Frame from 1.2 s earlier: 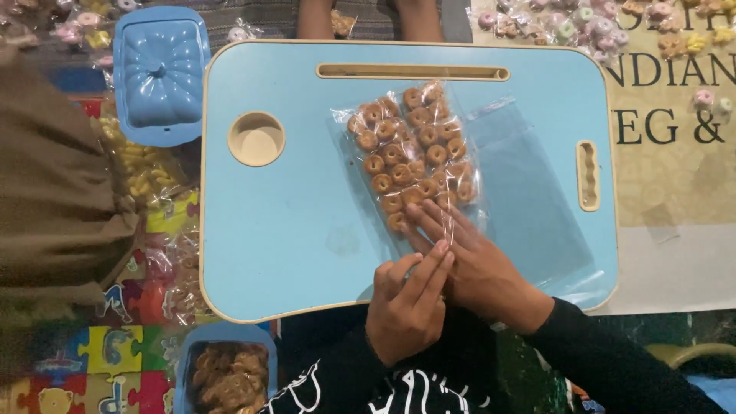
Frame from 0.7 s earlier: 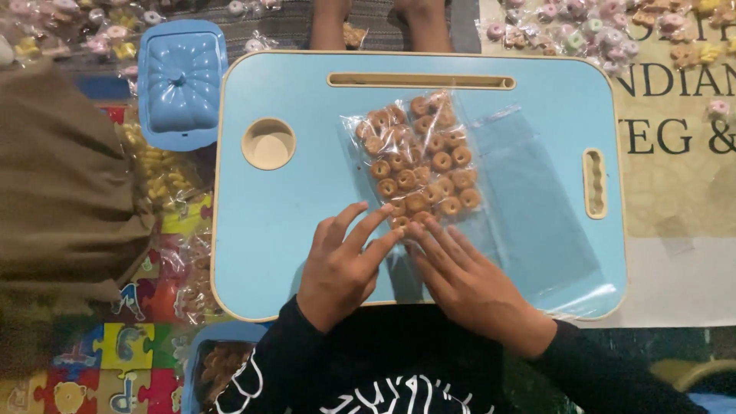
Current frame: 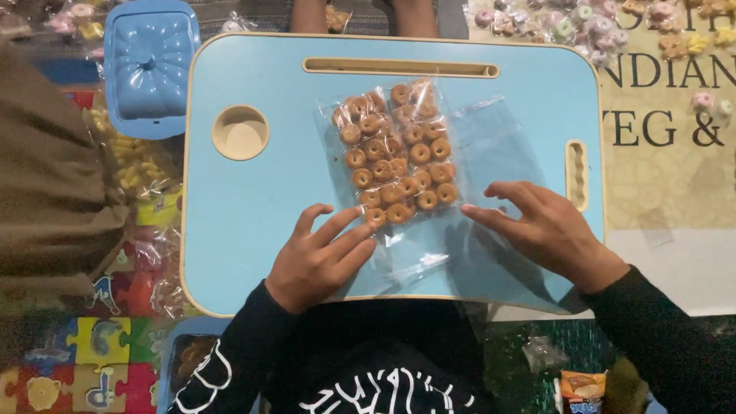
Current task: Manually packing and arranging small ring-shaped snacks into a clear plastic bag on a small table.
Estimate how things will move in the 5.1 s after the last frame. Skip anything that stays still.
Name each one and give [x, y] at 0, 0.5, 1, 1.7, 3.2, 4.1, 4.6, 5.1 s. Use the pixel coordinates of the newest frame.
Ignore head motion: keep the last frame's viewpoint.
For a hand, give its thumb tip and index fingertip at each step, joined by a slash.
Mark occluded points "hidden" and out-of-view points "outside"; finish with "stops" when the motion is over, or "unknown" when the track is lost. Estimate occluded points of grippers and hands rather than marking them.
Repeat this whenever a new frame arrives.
clear plastic bag filled with brown ring snacks: [393, 159] [398, 158] [395, 158] [395, 158] [394, 170] [385, 130] [395, 128] [391, 121]
left hand: [366, 240]/[368, 242] [363, 236]/[371, 241] [352, 224]/[353, 223] [344, 221]/[355, 216] [324, 186]/[336, 185] [328, 61]/[340, 67] [370, 97]/[356, 58] [369, 90]/[361, 68]
right hand: [495, 206]/[471, 207] [478, 218]/[466, 220] [472, 207]/[469, 208] [460, 202]/[461, 201] [472, 170]/[463, 175] [447, 57]/[436, 77] [456, 59]/[438, 71] [433, 71]/[429, 60]

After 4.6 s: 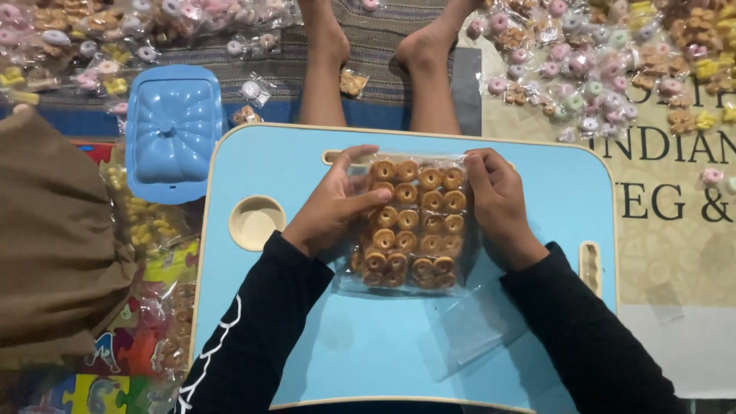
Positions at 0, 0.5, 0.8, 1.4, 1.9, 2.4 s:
left hand: [387, 197]/[374, 147] [386, 190]/[378, 155] [389, 199]/[378, 155] [389, 204]/[375, 156] [392, 202]/[379, 153] [392, 205]/[383, 171]
right hand: [477, 157]/[457, 165] [453, 168]/[448, 151] [453, 162]/[448, 161] [451, 172]/[449, 156] [447, 204]/[454, 142] [442, 201]/[442, 169]

